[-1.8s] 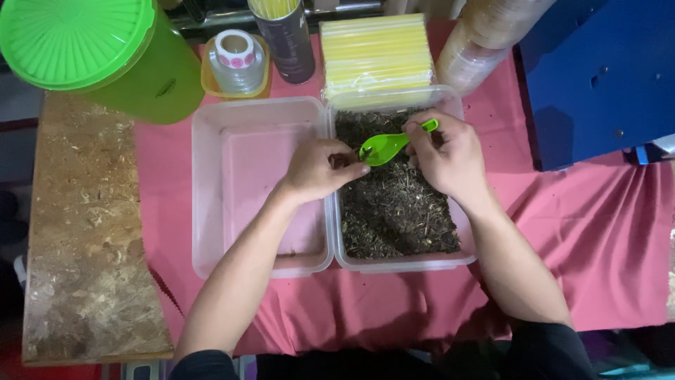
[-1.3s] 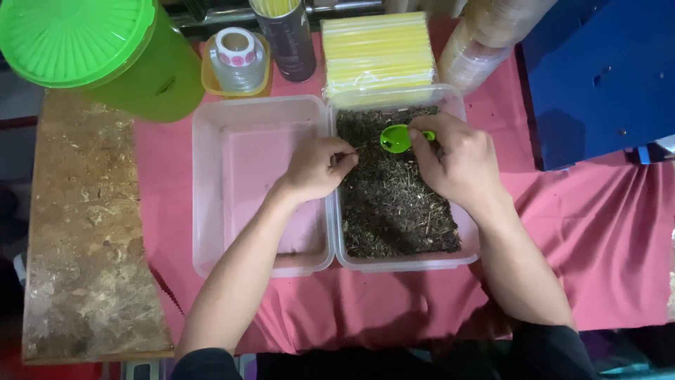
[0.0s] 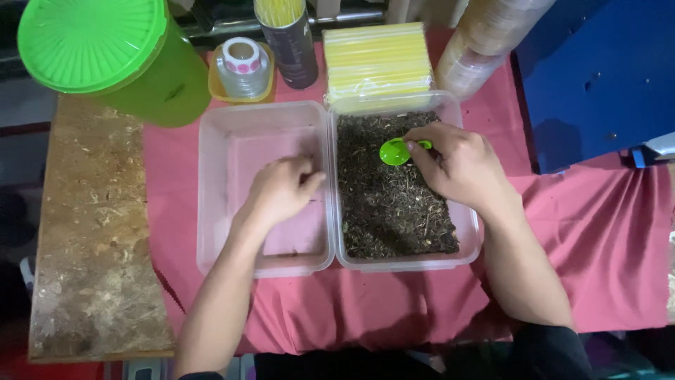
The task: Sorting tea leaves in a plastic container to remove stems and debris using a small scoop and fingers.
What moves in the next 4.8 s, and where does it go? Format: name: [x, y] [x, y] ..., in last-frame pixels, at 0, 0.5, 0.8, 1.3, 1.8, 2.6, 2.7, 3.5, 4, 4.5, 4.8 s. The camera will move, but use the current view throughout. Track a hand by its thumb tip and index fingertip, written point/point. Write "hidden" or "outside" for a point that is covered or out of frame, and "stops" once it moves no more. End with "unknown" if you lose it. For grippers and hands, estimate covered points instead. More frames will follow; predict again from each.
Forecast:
small green plastic scoop: [400, 151] [446, 183] [437, 159] [421, 150] [428, 132] [422, 153] [420, 151] [392, 152] [424, 132] [415, 129] [407, 137]
left hand: [320, 177]/[310, 182] [356, 163]/[342, 175] [355, 160]/[342, 175] [355, 159]/[342, 174] [359, 163]/[345, 172] [357, 161]/[350, 167] [357, 161]/[352, 165] [365, 172]/[360, 167] [345, 159]/[348, 168] [320, 180]/[315, 158] [355, 161]/[343, 163]
right hand: [409, 145]/[404, 135] [449, 149]/[457, 154] [446, 135]/[452, 138] [434, 124]/[432, 130] [447, 112]/[446, 113] [433, 125]/[432, 131] [438, 121]/[433, 131] [412, 130]/[404, 138] [442, 117]/[437, 115] [430, 120]/[423, 118] [419, 129]/[412, 124]

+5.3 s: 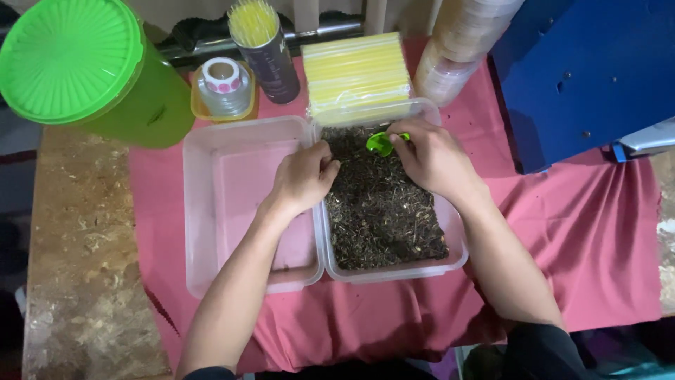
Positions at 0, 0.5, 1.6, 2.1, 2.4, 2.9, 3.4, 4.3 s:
small green plastic scoop: [383, 142] [382, 154] [371, 158] [387, 148] [387, 151] [379, 155] [375, 161] [369, 165]
left hand: [339, 166]/[326, 168] [335, 159]/[329, 158] [343, 168]/[339, 169] [295, 176]/[292, 177] [275, 174]/[271, 183] [342, 180]/[338, 179] [343, 177]/[336, 170] [346, 176]/[341, 171]
right hand: [394, 139]/[386, 135] [390, 141]/[385, 141] [384, 146]/[378, 145] [401, 140]/[392, 136] [401, 141]/[394, 139] [394, 144]/[387, 140] [390, 144]/[386, 145] [384, 146]/[376, 153]

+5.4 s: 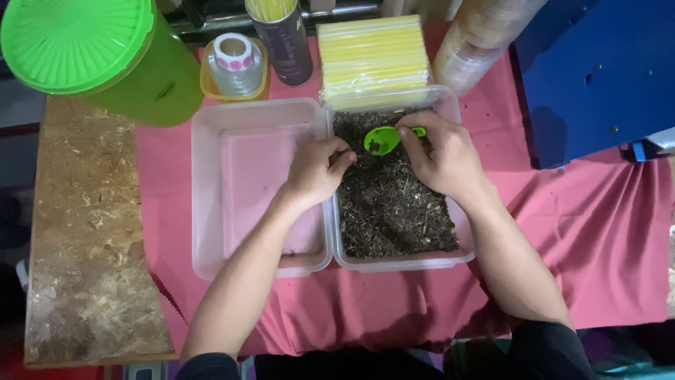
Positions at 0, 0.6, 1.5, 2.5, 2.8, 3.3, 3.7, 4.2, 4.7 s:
small green plastic scoop: [387, 138] [395, 139] [434, 169] [421, 154] [396, 154] [387, 163] [394, 152] [391, 142] [392, 143]
left hand: [353, 153]/[352, 155] [347, 140]/[339, 156] [348, 155]/[346, 158] [357, 160]/[356, 162] [366, 155]/[361, 163] [367, 166]/[360, 169] [362, 156]/[366, 156] [350, 151]/[356, 150] [329, 136]/[327, 138]
right hand: [404, 126]/[394, 123] [409, 130]/[402, 127] [440, 134]/[447, 143] [437, 126]/[434, 139] [416, 127]/[408, 140] [400, 139]/[392, 146] [413, 132]/[406, 132] [401, 140]/[398, 135] [405, 136]/[399, 132]

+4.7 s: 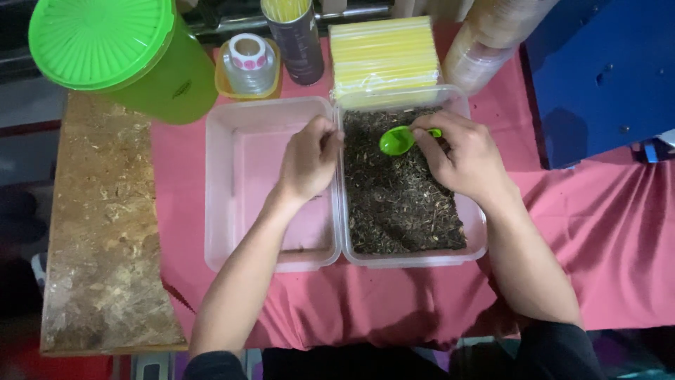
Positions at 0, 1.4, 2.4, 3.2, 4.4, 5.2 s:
small green plastic scoop: [402, 139] [461, 184] [427, 214] [433, 200] [419, 137] [439, 133]
left hand: [339, 134]/[337, 135] [352, 152]/[341, 155] [350, 154]/[341, 153] [349, 155]/[340, 153] [350, 155]/[340, 153] [393, 137]/[399, 136]
right hand: [415, 133]/[409, 129] [460, 143]/[469, 150] [411, 180]/[424, 194] [424, 162]/[436, 176] [430, 117]/[428, 121] [454, 109]/[456, 112]

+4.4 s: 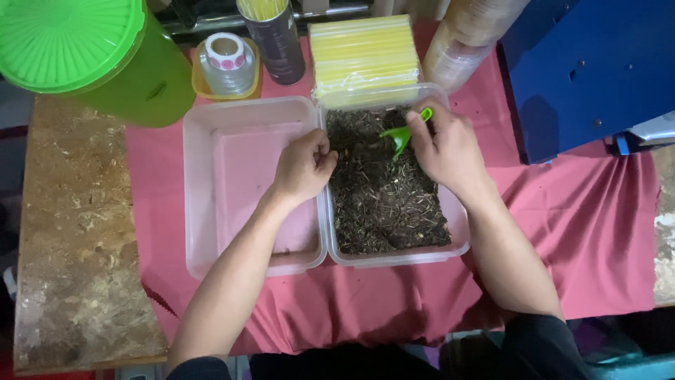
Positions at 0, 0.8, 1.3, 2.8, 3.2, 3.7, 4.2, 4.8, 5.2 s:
small green plastic scoop: [402, 135] [421, 130] [412, 142] [408, 140] [404, 145] [405, 147] [405, 149] [405, 145] [410, 175]
left hand: [334, 155]/[324, 153] [376, 136]/[383, 134] [383, 149]/[384, 143] [379, 147]/[374, 146] [383, 150]/[371, 150] [383, 154]/[382, 142] [385, 165]/[379, 164] [349, 153]/[355, 152] [304, 169]/[299, 156]
right hand: [411, 115]/[410, 119] [435, 106]/[438, 109] [427, 118]/[424, 120] [425, 112]/[420, 122] [424, 117]/[417, 131] [425, 119]/[418, 134] [421, 119]/[414, 131] [416, 132]/[413, 127] [420, 141]/[424, 146]

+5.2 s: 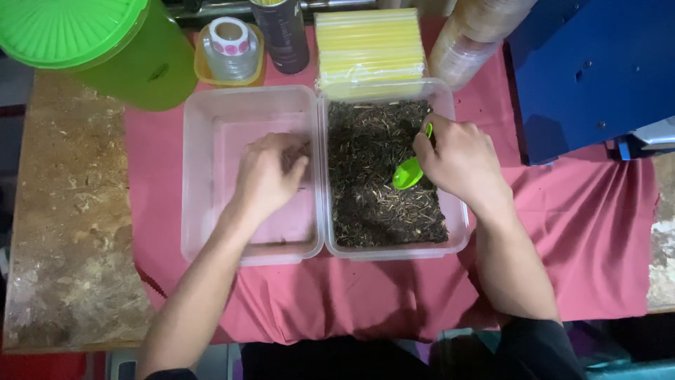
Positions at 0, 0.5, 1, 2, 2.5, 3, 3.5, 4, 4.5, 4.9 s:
small green plastic scoop: [410, 170] [399, 178] [394, 174] [400, 170] [404, 157] [400, 148] [396, 152] [394, 154] [397, 156] [407, 179]
left hand: [304, 159]/[300, 147] [368, 185]/[364, 174] [373, 192]/[368, 181] [375, 183]/[374, 177] [366, 160]/[365, 155] [352, 150]/[351, 145] [351, 154]/[352, 145] [301, 156]/[305, 149] [291, 155]/[287, 128] [363, 173]/[368, 163]
right hand: [422, 136]/[426, 142] [408, 145]/[414, 152] [405, 144]/[408, 154] [414, 139]/[412, 145] [423, 131]/[419, 134] [424, 123]/[419, 132] [418, 130]/[415, 134] [415, 131]/[410, 133] [413, 132]/[413, 135] [412, 149]/[419, 155]

